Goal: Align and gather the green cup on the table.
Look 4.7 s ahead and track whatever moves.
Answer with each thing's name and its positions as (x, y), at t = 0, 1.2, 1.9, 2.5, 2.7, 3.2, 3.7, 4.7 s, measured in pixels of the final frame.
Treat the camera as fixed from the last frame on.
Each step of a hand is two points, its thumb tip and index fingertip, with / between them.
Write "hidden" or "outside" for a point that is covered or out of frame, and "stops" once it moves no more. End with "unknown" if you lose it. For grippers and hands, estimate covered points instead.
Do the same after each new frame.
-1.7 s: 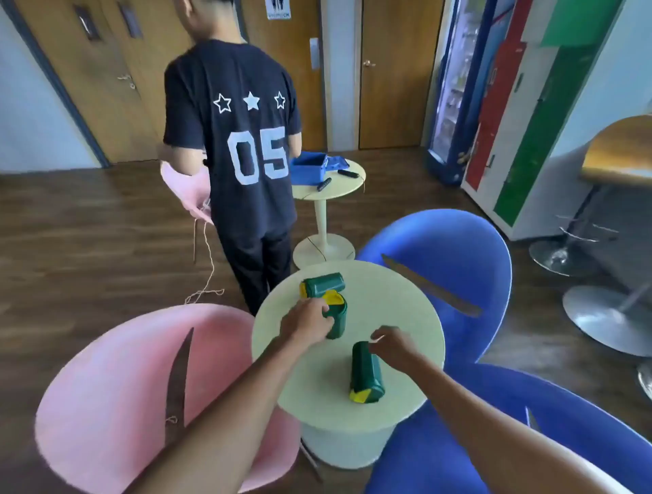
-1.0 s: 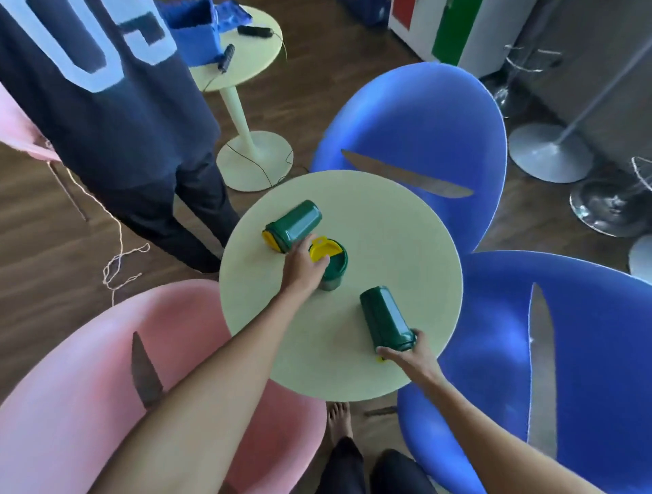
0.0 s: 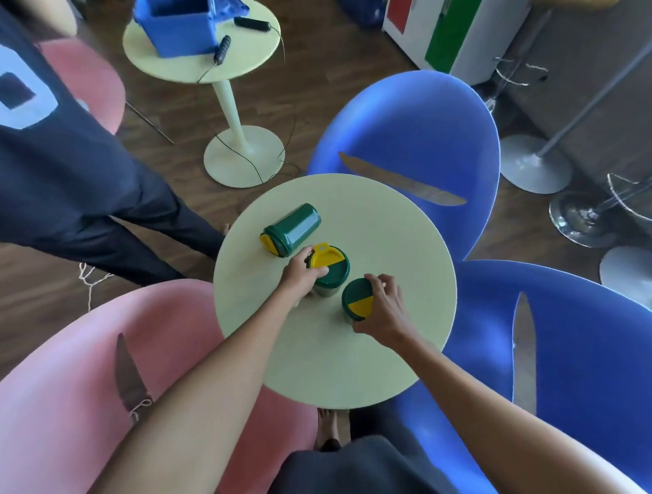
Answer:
green cup with yellow lid flap: (328, 269) (340, 242) stops
green cup with yellow lid flap: (360, 300) (368, 269) stops
green cup with yellow lid flap: (291, 230) (291, 230) (292, 243) (307, 293) (313, 308) (318, 299) (328, 280) (330, 282)
left hand: (327, 269)/(318, 247) (312, 221)/(302, 216) (303, 268)/(273, 247) (336, 296)/(293, 280) (334, 300)/(297, 291) (317, 289)/(307, 285) (320, 278)/(309, 280) (318, 286)/(314, 280)
right hand: (354, 326)/(368, 274) (364, 292)/(371, 247) (362, 295)/(372, 248) (363, 295)/(373, 249) (362, 295)/(372, 249) (362, 296)/(373, 250) (365, 294)/(375, 246) (383, 274)/(393, 259)

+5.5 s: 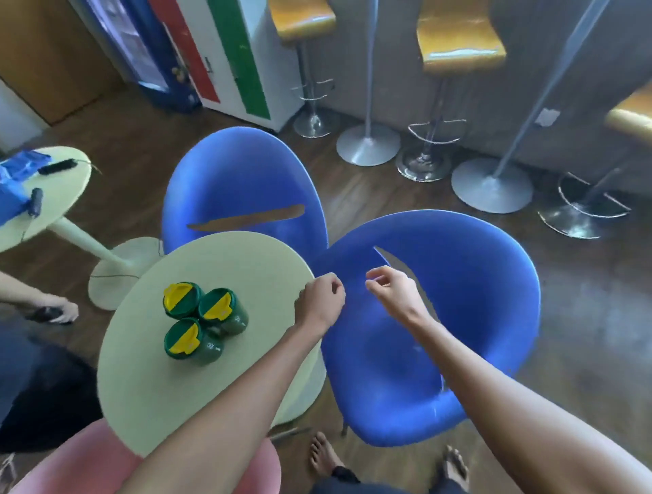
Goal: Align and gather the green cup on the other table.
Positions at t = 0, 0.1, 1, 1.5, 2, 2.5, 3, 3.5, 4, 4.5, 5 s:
left hand: (336, 287)/(341, 293) (393, 276)/(397, 283) outside outside outside outside outside outside outside outside outside
right hand: (371, 282)/(366, 276) (430, 275)/(422, 270) outside outside outside outside outside outside outside outside outside

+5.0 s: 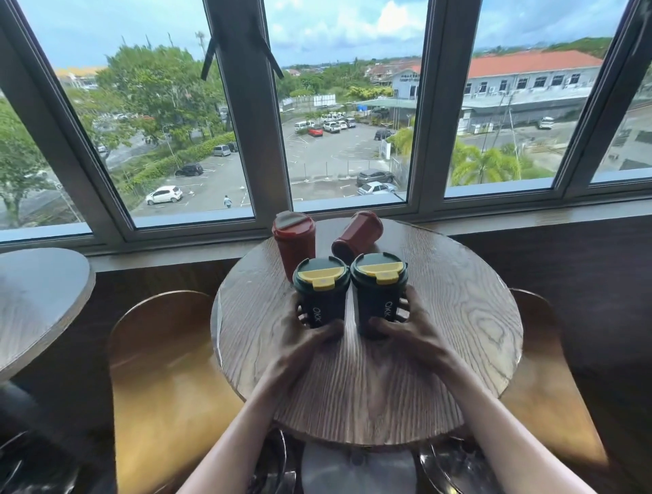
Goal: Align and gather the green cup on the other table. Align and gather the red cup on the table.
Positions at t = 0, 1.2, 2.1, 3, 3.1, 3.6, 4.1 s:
red cup with grey lid flap: (294, 242) (294, 242) (294, 242) (298, 237) (298, 239) (304, 237) (316, 243)
left hand: (342, 326)/(316, 291) (330, 267)/(329, 257) (328, 265)/(330, 255) (295, 225)/(290, 224) (289, 212)/(277, 205) (308, 223)/(304, 221) (320, 239)/(322, 229)
right hand: (368, 323)/(384, 286) (352, 226)/(365, 227) (363, 229)/(369, 215) (364, 238)/(362, 229) stops

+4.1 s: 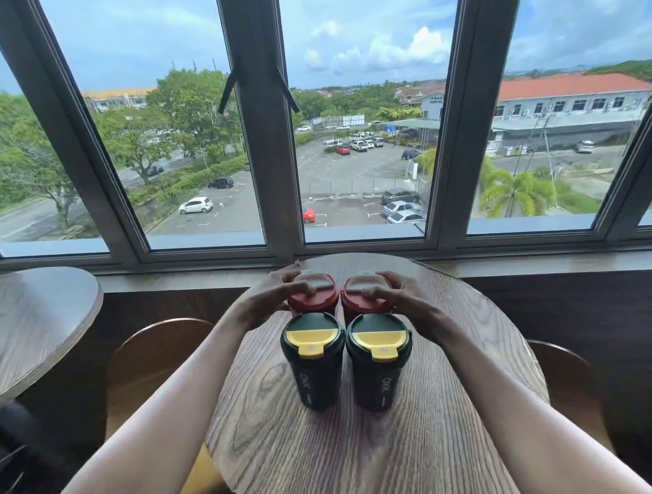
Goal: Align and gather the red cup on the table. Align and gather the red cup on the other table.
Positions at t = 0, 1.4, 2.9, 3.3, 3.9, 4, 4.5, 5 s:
red cup with grey lid flap: (367, 296) (313, 324) hidden hidden hidden hidden hidden hidden
red cup with grey lid flap: (313, 295) (266, 330) hidden hidden hidden hidden hidden hidden
left hand: (318, 291)/(323, 277) outside unknown
right hand: (363, 292)/(363, 278) outside outside outside outside outside outside outside

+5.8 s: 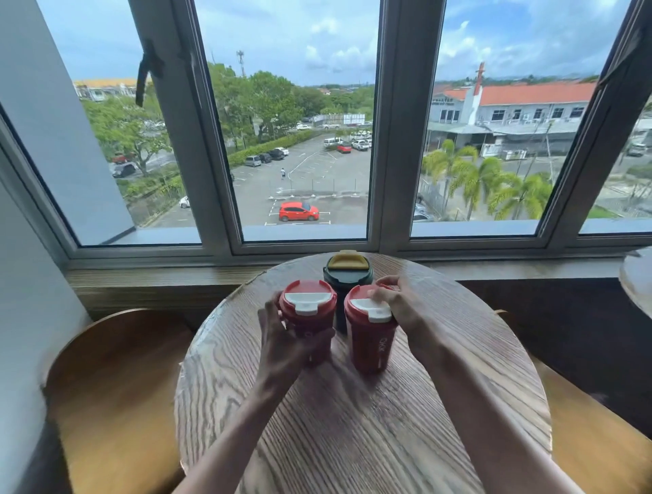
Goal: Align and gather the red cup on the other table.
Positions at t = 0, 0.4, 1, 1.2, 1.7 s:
left hand: (335, 338)/(291, 290) (329, 355)/(298, 320) (334, 361)/(305, 324) (332, 363)/(305, 325) (321, 384)/(283, 338)
right hand: (367, 293)/(372, 286) (365, 357)/(379, 320) (366, 359)/(387, 318) (365, 365)/(384, 325) (379, 387)/(399, 342)

